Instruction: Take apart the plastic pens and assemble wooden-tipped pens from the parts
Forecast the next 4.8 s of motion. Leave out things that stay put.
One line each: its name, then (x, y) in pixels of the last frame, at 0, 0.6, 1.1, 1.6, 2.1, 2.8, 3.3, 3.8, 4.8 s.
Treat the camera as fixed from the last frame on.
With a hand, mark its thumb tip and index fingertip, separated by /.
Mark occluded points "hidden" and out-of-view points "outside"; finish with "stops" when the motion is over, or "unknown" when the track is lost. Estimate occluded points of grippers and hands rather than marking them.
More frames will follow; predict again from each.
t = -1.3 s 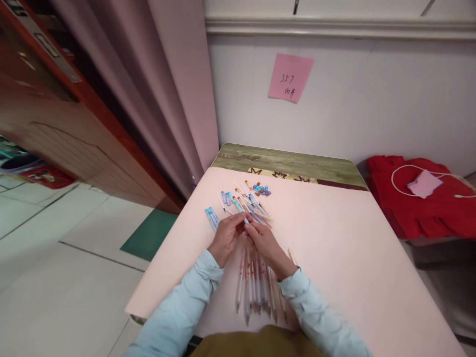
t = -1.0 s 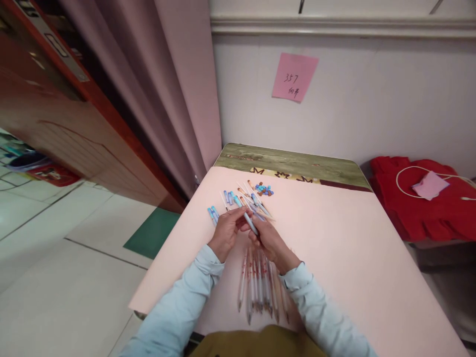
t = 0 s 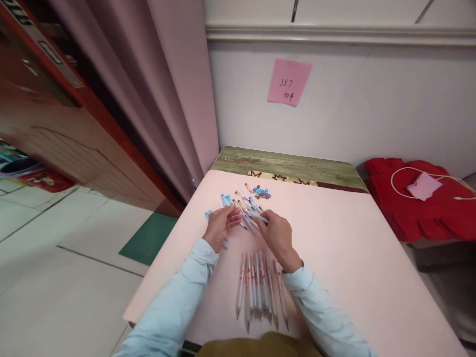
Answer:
light blue plastic pen: hidden hidden hidden hidden hidden (237, 214) (250, 206) (261, 207) (245, 212)
left hand: (236, 205)/(236, 209) (238, 214)/(236, 218) (219, 199)/(214, 196) (215, 201)/(216, 201) (218, 202)/(216, 199) (219, 202)/(217, 200) (219, 199)/(217, 200) (234, 203)/(229, 202) (244, 210)/(252, 210)
right hand: (258, 219)/(261, 221) (264, 215)/(265, 212) (257, 226)/(262, 225) (226, 237)/(230, 237) (223, 235)/(227, 229) (243, 230)/(243, 234) (253, 218)/(255, 222) (263, 218)/(263, 222) (251, 217)/(249, 227)

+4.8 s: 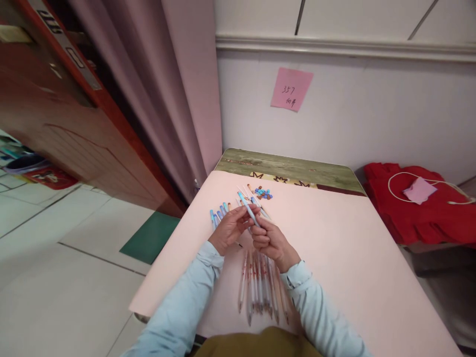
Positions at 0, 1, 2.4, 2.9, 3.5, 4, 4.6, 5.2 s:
lavender-blue plastic pen: (218, 220) (218, 220) (218, 220) (218, 220) (222, 224) (249, 225) (256, 217) (255, 221)
left hand: (247, 207)/(255, 207) (244, 202)/(245, 203) (208, 210)/(207, 214) (215, 217)/(212, 219) (214, 216)/(210, 218) (248, 208)/(254, 210) (250, 209)/(253, 212) (248, 206)/(250, 209)
right hand: (254, 214)/(252, 224) (248, 215)/(254, 217) (230, 231)/(234, 232) (238, 225)/(242, 225) (236, 230)/(236, 235) (253, 220)/(247, 228) (251, 215)/(248, 229) (251, 212)/(244, 225)

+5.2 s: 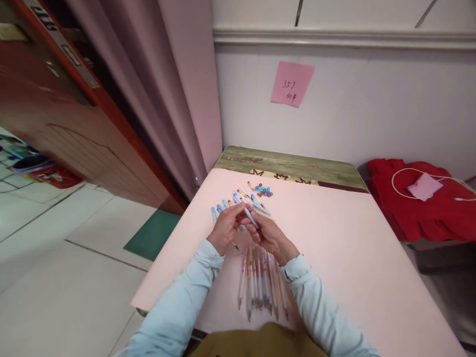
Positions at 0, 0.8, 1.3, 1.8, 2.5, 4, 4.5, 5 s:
lavender-blue plastic pen: (251, 218) (245, 211) (251, 216) (256, 208) (255, 214) hidden hidden hidden
light blue plastic pen: (214, 215) (214, 215) hidden hidden (214, 224) (216, 221) (227, 220) (236, 221)
left hand: (247, 204)/(249, 207) (241, 200)/(243, 204) (235, 199)/(234, 203) (236, 203)/(235, 214) (216, 224)/(215, 221) (220, 216)/(218, 221) (225, 214)/(235, 212) (234, 211)/(238, 214)
right hand: (251, 209)/(244, 223) (247, 208)/(245, 220) (251, 218)/(255, 222) (255, 212)/(259, 214) (254, 218)/(258, 211) (232, 217)/(235, 228) (233, 223)/(228, 233) (231, 226)/(238, 232)

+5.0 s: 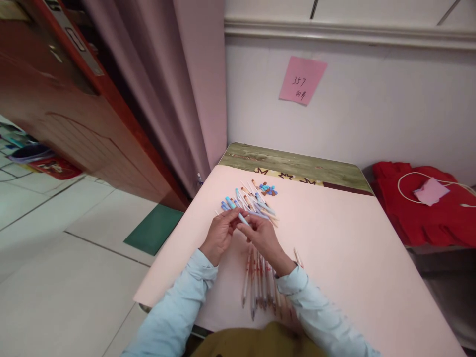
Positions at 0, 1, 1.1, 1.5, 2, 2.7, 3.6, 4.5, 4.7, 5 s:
light blue plastic pen: (244, 220) (244, 214) (256, 215) (259, 205) (256, 204) hidden hidden hidden hidden hidden
left hand: (240, 209)/(244, 212) (234, 198)/(234, 201) (230, 197)/(230, 202) (242, 206)/(238, 216) (222, 200)/(223, 200) (218, 207)/(219, 206) (237, 218)/(235, 203) (224, 187)/(224, 188) (230, 190)/(230, 191) (215, 214)/(210, 210)

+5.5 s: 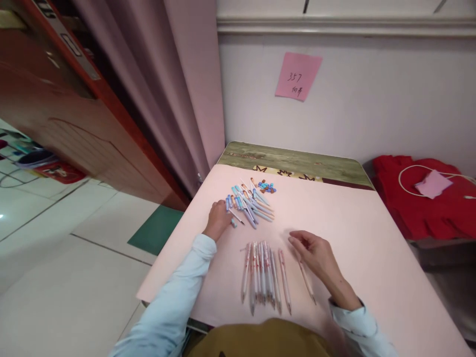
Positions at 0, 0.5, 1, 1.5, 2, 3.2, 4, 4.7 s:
white and pink pen: (306, 279) (310, 273) stops
turquoise pen cap: (232, 222) (243, 223) stops
right hand: (292, 238)/(290, 237) (309, 272)/(315, 279) (307, 272)/(313, 283) (308, 273)/(313, 283) stops

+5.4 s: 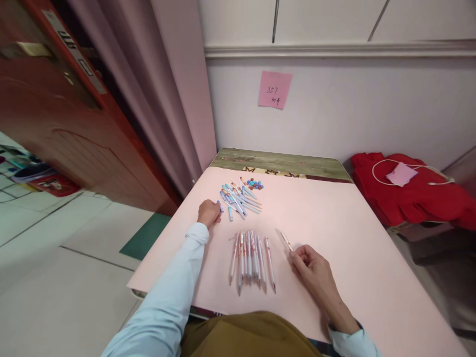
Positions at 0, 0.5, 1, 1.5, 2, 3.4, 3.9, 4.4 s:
white and pink pen: (290, 248) (284, 248) (240, 238) (219, 243) (219, 239) (204, 231) (202, 228) (189, 219)
left hand: (221, 203)/(221, 210) (224, 204)/(224, 211) (233, 223)/(240, 222) (213, 232)/(220, 227) (209, 221)/(209, 227) (195, 216)/(194, 221) (192, 213)/(191, 216) (181, 208)/(180, 211)
right hand: (291, 253)/(295, 263) (285, 252)/(289, 262) (241, 229)/(236, 242) (224, 241)/(228, 258) (217, 229)/(212, 249) (203, 230)/(206, 243) (204, 226)/(207, 239) (211, 242)/(215, 243)

